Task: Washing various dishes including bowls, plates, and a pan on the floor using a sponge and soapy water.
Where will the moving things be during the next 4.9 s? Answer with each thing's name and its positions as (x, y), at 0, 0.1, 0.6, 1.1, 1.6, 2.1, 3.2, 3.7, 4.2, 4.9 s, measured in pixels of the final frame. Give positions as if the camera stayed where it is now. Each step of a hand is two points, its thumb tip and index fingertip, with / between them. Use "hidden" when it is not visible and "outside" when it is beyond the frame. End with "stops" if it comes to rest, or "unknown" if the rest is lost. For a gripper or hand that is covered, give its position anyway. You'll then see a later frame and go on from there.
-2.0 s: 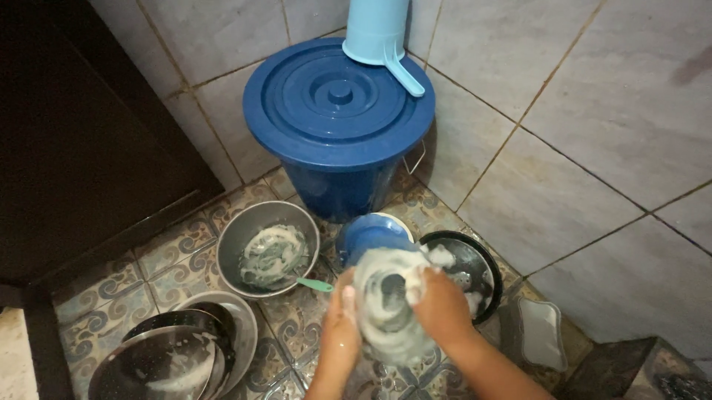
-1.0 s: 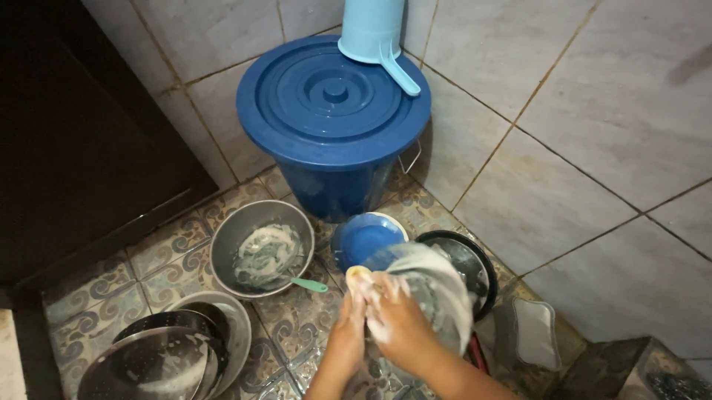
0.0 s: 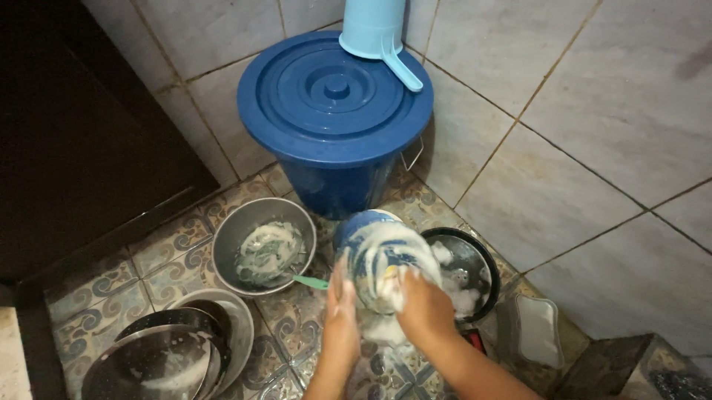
clear greenish glass bowl: (392, 280) (397, 282) (386, 285) (406, 306) (408, 303) (346, 284) (380, 303) (409, 319) (413, 333) (398, 316)
soapy yellow sponge: (392, 283) (378, 299) (406, 275) (415, 250) (373, 274) (357, 315) (436, 254) (435, 260) (422, 261) (420, 263)
left hand: (344, 280)/(343, 257) (351, 283)/(347, 259) (338, 283)/(334, 260) (361, 294)/(360, 272) (357, 296)/(355, 274) (298, 282)/(297, 258) (343, 294)/(351, 291) (396, 317)/(399, 314) (402, 323)/(398, 330) (374, 300)/(382, 306)
right hand: (404, 294)/(404, 276) (389, 310)/(393, 287) (403, 274)/(408, 270) (407, 276)/(394, 249) (369, 291)/(360, 259) (337, 343)/(361, 296) (415, 261)/(435, 255) (429, 253)/(421, 251) (412, 255)/(415, 263) (412, 257)/(407, 249)

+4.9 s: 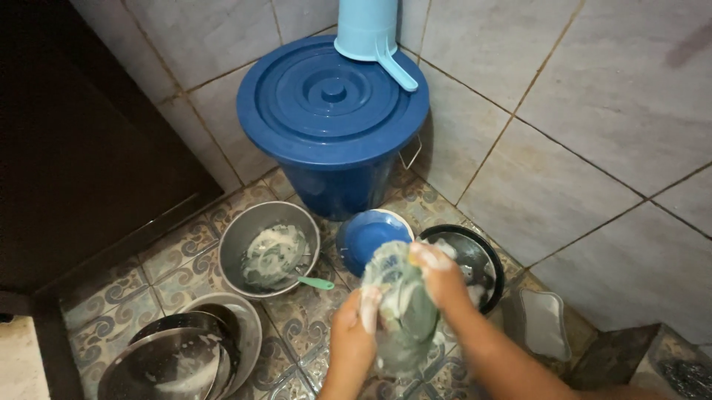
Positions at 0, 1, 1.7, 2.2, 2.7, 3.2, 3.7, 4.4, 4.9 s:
clear greenish glass bowl: (400, 310) (401, 309) (372, 285) (408, 307) (416, 300) (410, 314) (393, 295) (362, 285) (405, 318)
soapy yellow sponge: (422, 258) (423, 257) (399, 277) (389, 282) (452, 247) (385, 293) (436, 262) (364, 305) (410, 266)
left hand: (377, 295)/(385, 301) (379, 302)/(385, 305) (338, 283)/(351, 281) (396, 308)/(401, 309) (385, 302)/(394, 297) (384, 303)/(387, 293) (367, 289)/(372, 286) (320, 283)/(332, 276) (389, 303)/(395, 294)
right hand: (413, 252)/(409, 244) (429, 258)/(416, 247) (394, 261)/(397, 246) (390, 277)/(381, 269) (448, 240)/(441, 238) (377, 292)/(375, 283) (435, 248)/(425, 247) (363, 315)/(360, 299) (402, 266)/(395, 254)

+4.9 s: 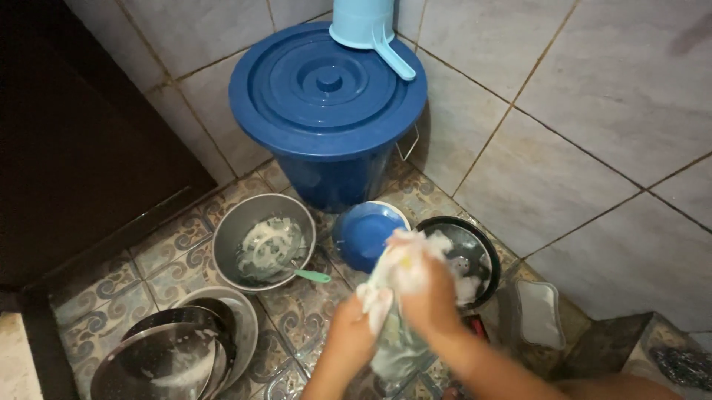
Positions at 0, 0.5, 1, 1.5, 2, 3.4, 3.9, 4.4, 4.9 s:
clear greenish glass bowl: (400, 313) (380, 290) (324, 268) (370, 266) (372, 254) (278, 260) (274, 259) (274, 248) (269, 249)
soapy yellow sponge: (405, 261) (423, 248) (364, 298) (400, 300) (413, 295) stops
left hand: (385, 298)/(390, 289) (343, 280)/(354, 274) (308, 276)/(314, 269) (385, 307)/(382, 290) (351, 283)/(325, 251) (279, 278)/(287, 273) (276, 280)/(280, 274) (278, 272)/(283, 267) (334, 244)/(331, 246)
right hand: (397, 261)/(390, 249) (416, 243)/(411, 237) (357, 306)/(361, 275) (395, 272)/(386, 260) (411, 267)/(402, 267) (407, 266)/(403, 258) (406, 267)/(403, 261) (408, 264)/(403, 259) (416, 263)/(408, 261)

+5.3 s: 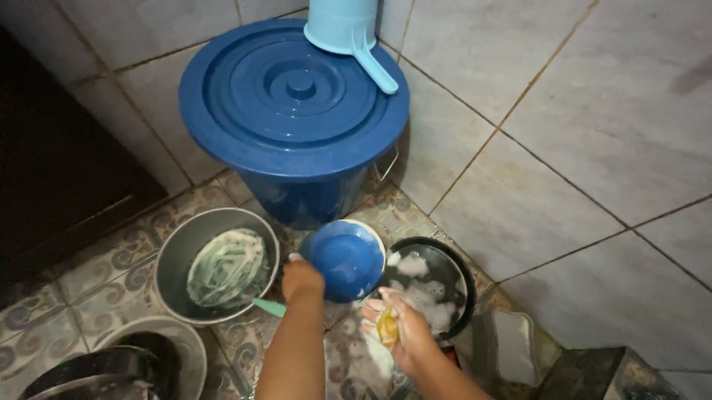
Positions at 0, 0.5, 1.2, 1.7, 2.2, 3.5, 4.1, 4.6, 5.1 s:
translucent blue scalloped plate: (342, 261) (343, 258) (337, 260) (326, 261) (316, 301) (361, 345) (384, 341) (357, 338) (395, 365)
soapy yellow sponge: (387, 327) (387, 327) (388, 333) (383, 313) (390, 275) (373, 314) (355, 333) (338, 339) (370, 300)
left hand: (298, 254)/(299, 264) (321, 271)/(297, 270) (303, 256)/(295, 254) (291, 260)/(279, 247) (295, 327)/(285, 308) (334, 364)/(333, 343) (358, 375)/(361, 345) (335, 352)/(317, 317) (367, 381)/(348, 322)
right hand: (390, 294)/(381, 291) (387, 295)/(379, 293) (384, 291)/(381, 306) (380, 309)/(374, 301) (391, 287)/(381, 289) (372, 315)/(380, 302) (347, 333)/(362, 329) (340, 351)/(340, 324) (369, 312)/(371, 295)

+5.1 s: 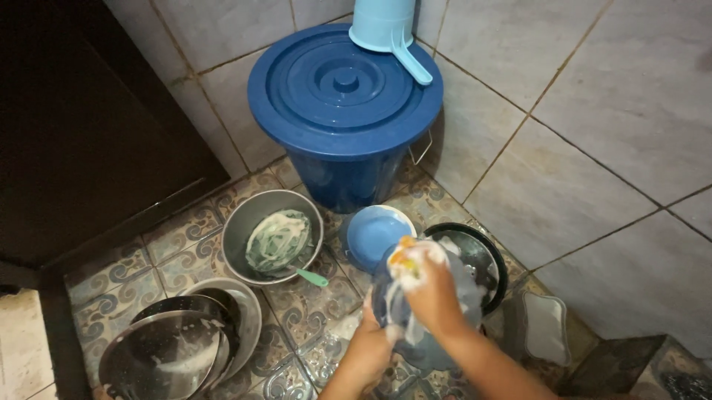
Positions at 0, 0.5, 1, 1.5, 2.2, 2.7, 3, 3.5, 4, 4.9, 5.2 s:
translucent blue scalloped plate: (426, 306) (429, 311) (413, 287) (407, 288) (391, 275) (380, 272) (380, 277) (395, 279) (393, 286) (422, 298) (427, 306)
soapy yellow sponge: (405, 260) (425, 257) (383, 284) (380, 311) (365, 308) (398, 265) (355, 288) (403, 266) (356, 307) (374, 283) (417, 251)
left hand: (400, 330)/(384, 282) (399, 330)/(379, 284) (389, 320)/(369, 274) (363, 292)/(378, 288) (342, 286)/(363, 281) (337, 285)/(340, 281) (333, 285)/(342, 278) (344, 282)/(351, 278) (343, 286)/(358, 284) (393, 316)/(378, 281) (395, 322)/(381, 288)
right hand: (404, 269)/(407, 256) (420, 262)/(426, 241) (381, 295)/(384, 273) (373, 315)/(376, 304) (362, 317)/(359, 279) (394, 279)/(412, 238) (358, 323)/(352, 286) (399, 277)/(401, 248) (360, 317)/(354, 273) (369, 304)/(367, 260) (412, 258)/(426, 225)

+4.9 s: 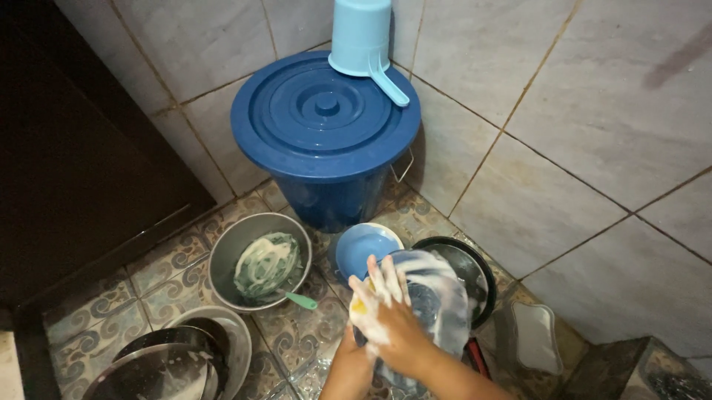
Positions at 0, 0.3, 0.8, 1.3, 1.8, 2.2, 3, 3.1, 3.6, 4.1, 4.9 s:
translucent blue scalloped plate: (412, 317) (417, 324) (371, 304) (356, 305) (372, 311) (371, 318) (399, 357) (401, 348) (388, 339) (393, 314) (366, 318)
soapy yellow sponge: (362, 304) (403, 270) (390, 287) (346, 354) (406, 284) (402, 290) (388, 297) (399, 286) (377, 302) (436, 275) (386, 295)
left hand: (383, 337)/(367, 302) (386, 342)/(371, 308) (344, 312)/(325, 298) (309, 311)/(321, 305) (321, 311)/(331, 303) (349, 316)/(353, 313) (393, 335)/(391, 331) (391, 335)/(391, 330) (376, 326)/(382, 320) (371, 323)/(373, 301) (334, 308)/(343, 297)
right hand: (358, 327)/(354, 282) (398, 277)/(410, 244) (386, 293)/(397, 258) (362, 363)/(350, 343) (391, 298)/(385, 283) (394, 282)/(391, 273) (377, 301)/(373, 291) (397, 280)/(391, 268) (370, 307)/(362, 290) (429, 266)/(423, 260) (378, 305)/(372, 280)

